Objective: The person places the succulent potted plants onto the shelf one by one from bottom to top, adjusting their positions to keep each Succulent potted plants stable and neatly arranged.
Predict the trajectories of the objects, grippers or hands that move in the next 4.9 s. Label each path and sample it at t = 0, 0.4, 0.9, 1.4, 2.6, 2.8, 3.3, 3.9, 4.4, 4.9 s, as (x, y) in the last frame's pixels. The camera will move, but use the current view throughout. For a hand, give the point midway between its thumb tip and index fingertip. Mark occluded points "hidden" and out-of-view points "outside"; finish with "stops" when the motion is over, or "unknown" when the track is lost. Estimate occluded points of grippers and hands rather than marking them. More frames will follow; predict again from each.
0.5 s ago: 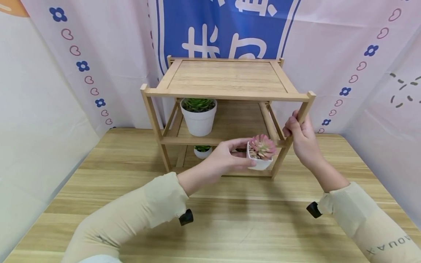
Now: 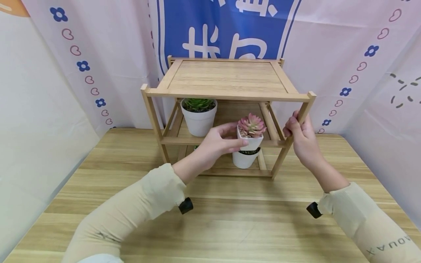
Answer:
pink succulent in square white pot: (251, 133) (250, 126) (250, 124) (249, 122) (253, 121) stops
left hand: (238, 133) (237, 127) (239, 125) (238, 123) (243, 121) stops

